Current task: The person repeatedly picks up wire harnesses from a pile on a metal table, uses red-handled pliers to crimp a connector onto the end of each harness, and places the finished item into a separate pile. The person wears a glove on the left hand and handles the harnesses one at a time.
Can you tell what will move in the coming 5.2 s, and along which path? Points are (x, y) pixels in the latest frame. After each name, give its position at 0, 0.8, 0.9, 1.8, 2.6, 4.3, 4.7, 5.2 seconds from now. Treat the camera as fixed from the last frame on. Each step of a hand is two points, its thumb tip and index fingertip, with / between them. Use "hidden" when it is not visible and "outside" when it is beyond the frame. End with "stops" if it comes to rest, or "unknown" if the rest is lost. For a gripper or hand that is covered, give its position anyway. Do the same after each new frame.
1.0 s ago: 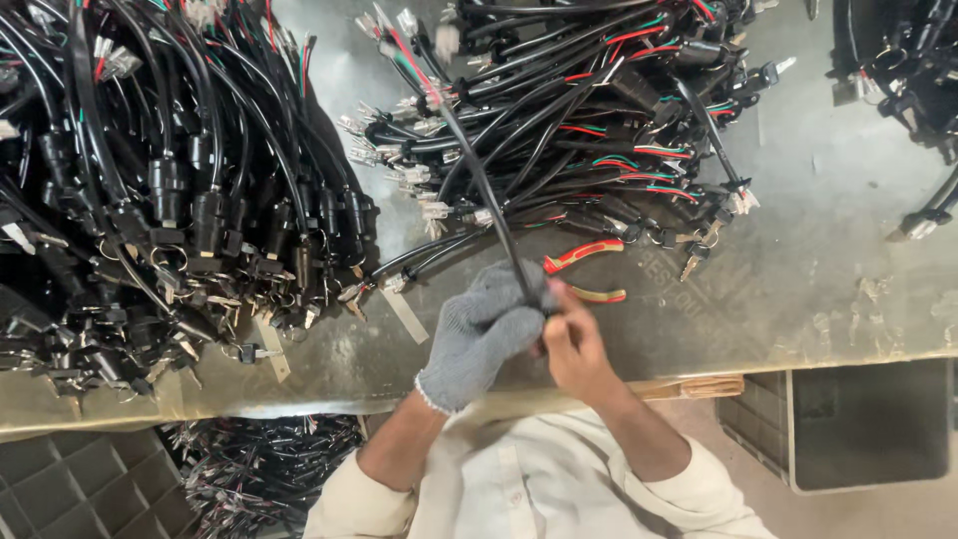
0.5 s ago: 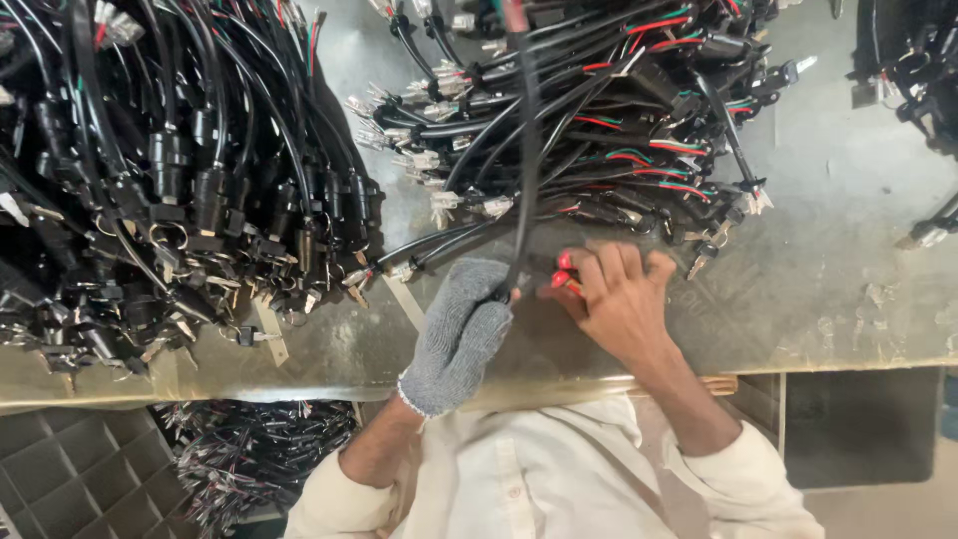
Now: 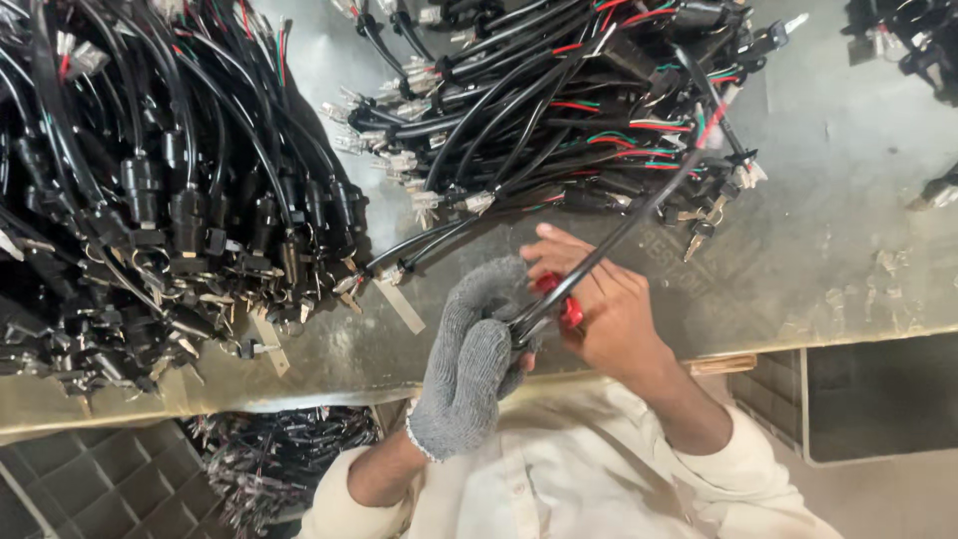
black wire harness with key switch: (606, 247) (561, 221) (563, 228) (603, 270) (613, 289) (560, 237) (482, 259) (596, 321)
red-handled pliers: (557, 299) (559, 314) (561, 319) (568, 328) (575, 336) (558, 256) stops
left hand: (495, 335)/(505, 284) (530, 345)/(494, 281) (523, 344)/(497, 286) (541, 387)/(533, 299) (543, 398)/(551, 307) (521, 243)/(536, 263) (427, 277)/(468, 261) (629, 370)/(586, 287)
right hand: (562, 316)/(554, 288) (543, 313)/(565, 299) (547, 318)/(568, 304) (543, 342)/(548, 309) (544, 345)/(557, 316) (504, 319)/(523, 284) (513, 318)/(518, 307) (767, 319)/(693, 359)

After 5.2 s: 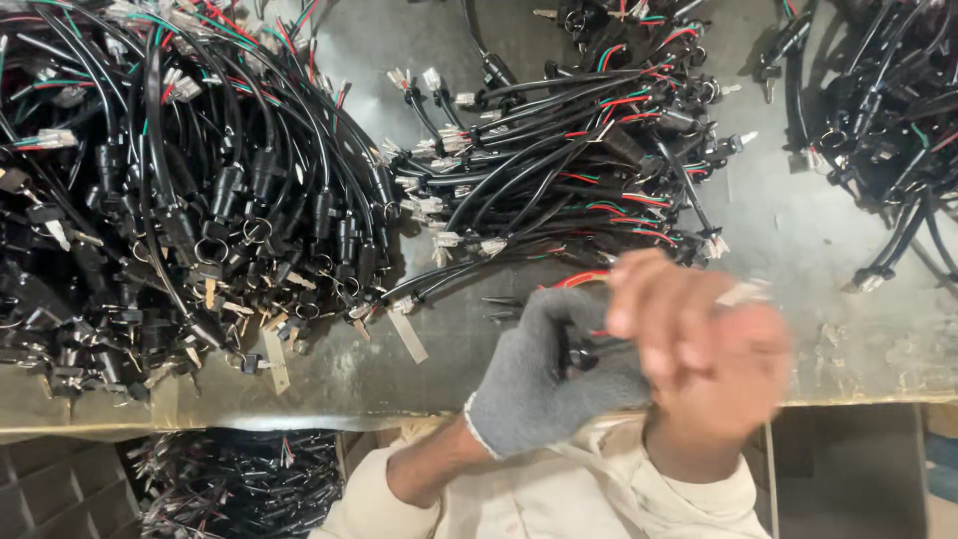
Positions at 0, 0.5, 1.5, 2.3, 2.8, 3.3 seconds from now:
black wire harness with key switch: (606, 344) (622, 396) (411, 330) (494, 265) (485, 259) (477, 230)
red-handled pliers: (572, 292) (572, 292) (572, 292) (572, 292) (572, 292) (554, 314)
left hand: (631, 391)/(595, 321) (573, 438)/(564, 402) (512, 351)/(490, 326) (527, 374)/(531, 335) (529, 360)/(535, 336) (465, 319)/(481, 297)
right hand: (746, 338)/(688, 376) (808, 334)/(730, 395) (534, 347)/(522, 320) (532, 366)/(533, 371) (542, 372)/(540, 338) (541, 337)/(566, 300)

